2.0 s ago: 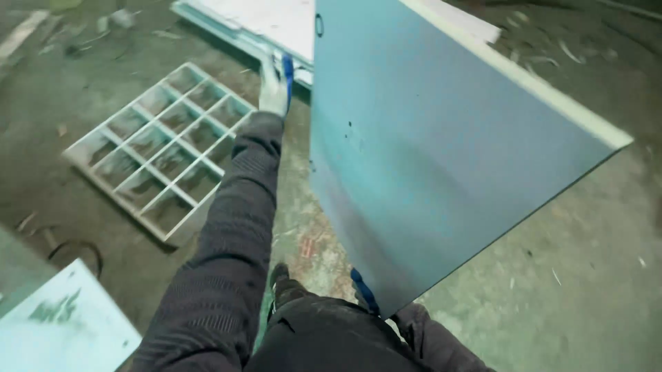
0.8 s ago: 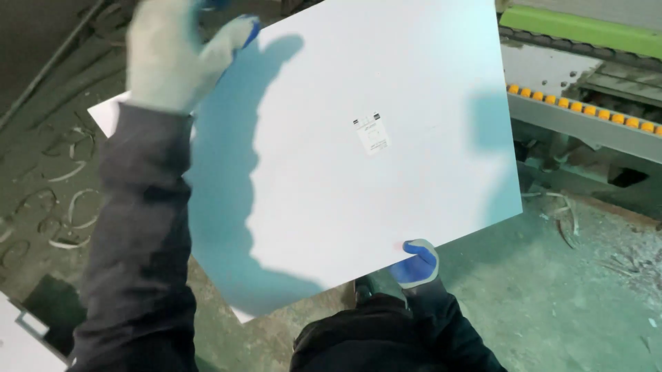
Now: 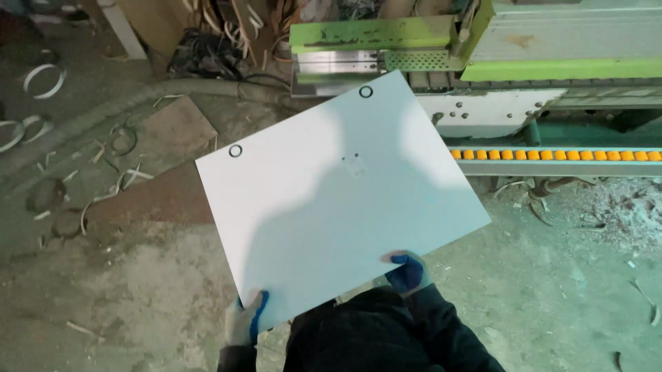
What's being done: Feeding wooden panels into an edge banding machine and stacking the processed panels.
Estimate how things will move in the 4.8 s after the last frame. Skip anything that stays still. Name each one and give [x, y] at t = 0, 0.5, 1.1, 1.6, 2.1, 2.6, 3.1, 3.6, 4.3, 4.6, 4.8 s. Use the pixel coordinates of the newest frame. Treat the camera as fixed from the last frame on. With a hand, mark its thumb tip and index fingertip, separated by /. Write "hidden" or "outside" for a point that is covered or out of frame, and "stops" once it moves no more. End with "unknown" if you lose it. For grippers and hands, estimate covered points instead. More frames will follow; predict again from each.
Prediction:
white rectangular wooden panel: [336, 193] [322, 159] [351, 132] [347, 124] [372, 119] [415, 114] [464, 107] [522, 134] stops
left hand: [263, 289]/[255, 295] [252, 224]/[245, 227] [276, 159]/[268, 168] [270, 184]/[252, 165] [294, 198]/[280, 175] [330, 201]/[321, 172] [384, 178]/[375, 172] [397, 173]/[404, 160] [440, 175]/[462, 156] [484, 169]/[503, 144] [500, 163]/[515, 139]
right hand: [394, 258]/[388, 254] [365, 215]/[359, 215] [379, 181]/[368, 194] [373, 180]/[380, 181] [421, 129]/[413, 136] [470, 128]/[460, 131] [531, 135]/[511, 133] [481, 247]/[462, 244] [535, 277]/[517, 269] [603, 322]/[583, 308] [607, 344]/[589, 329]

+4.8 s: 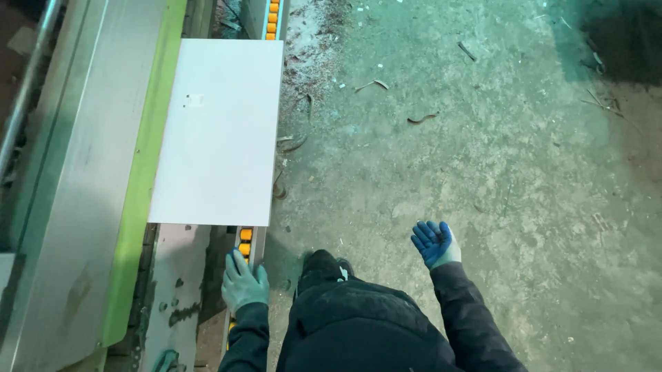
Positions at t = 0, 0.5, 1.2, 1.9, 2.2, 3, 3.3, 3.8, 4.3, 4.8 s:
left hand: [261, 267]/[233, 250] [263, 228]/[233, 227] [262, 101]/[250, 93] outside outside outside outside outside outside outside
right hand: [442, 222]/[426, 221] [425, 168]/[412, 170] [428, 38]/[416, 39] outside outside outside outside outside outside outside

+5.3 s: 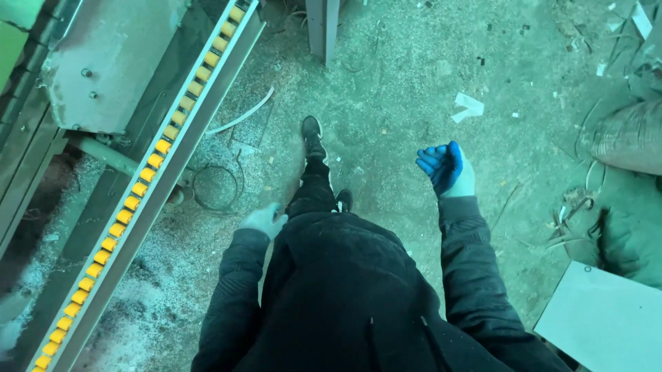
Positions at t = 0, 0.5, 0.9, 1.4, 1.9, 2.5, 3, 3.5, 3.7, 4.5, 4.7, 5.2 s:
left hand: [286, 215]/[278, 205] [287, 88]/[284, 83] [254, 39]/[232, 16] [279, 34]/[241, 21] [313, 95]/[290, 99] [287, 61]/[262, 52] [290, 97]/[268, 94] [291, 117]/[271, 121] [291, 124]/[276, 131] [236, 33]/[252, 30] outside/[280, 0] outside/[293, 5]
right hand: [453, 141]/[438, 148] [442, 66]/[426, 73] outside outside outside outside outside outside outside outside outside outside

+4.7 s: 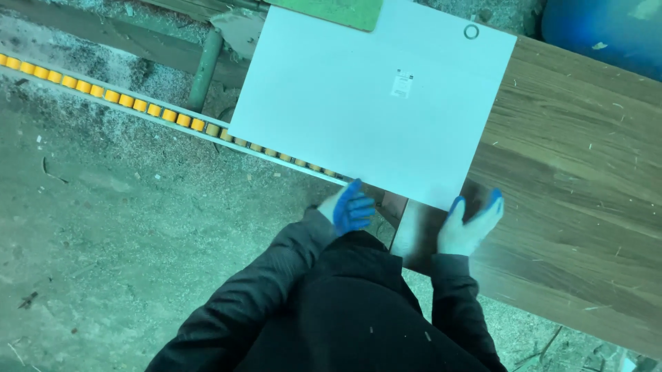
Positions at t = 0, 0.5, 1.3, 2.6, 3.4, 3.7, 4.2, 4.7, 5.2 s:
white rectangular wooden panel: [374, 91] [290, 139] [3, 274] outside outside outside outside outside outside
left hand: [353, 176]/[363, 186] [373, 189]/[367, 196] [177, 208]/[186, 210] outside outside outside outside outside outside
right hand: [455, 197]/[496, 191] [451, 182]/[483, 168] [314, 173]/[337, 175] outside outside outside outside outside outside

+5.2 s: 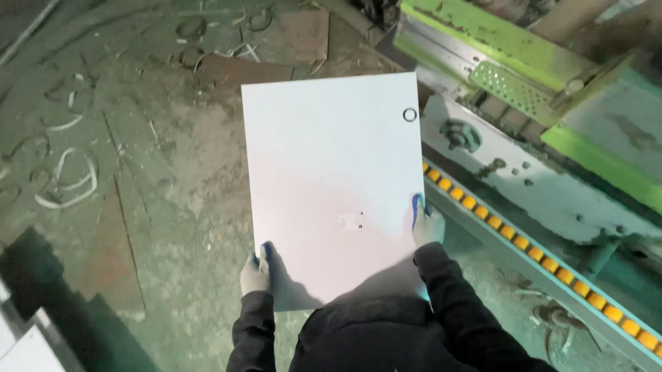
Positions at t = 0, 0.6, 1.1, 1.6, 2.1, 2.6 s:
white rectangular wooden panel: [334, 191] [358, 144] [357, 121] [382, 114] [408, 145] [441, 175]
left hand: [263, 252]/[260, 252] [277, 146]/[272, 162] [270, 121]/[263, 142] [293, 133]/[294, 151] [309, 157]/[308, 167] [344, 173]/[337, 191]
right hand: [413, 198]/[423, 205] [413, 181]/[399, 195] [353, 220]/[344, 228] [353, 162]/[360, 164] [389, 192]/[389, 198] [437, 245]/[431, 232]

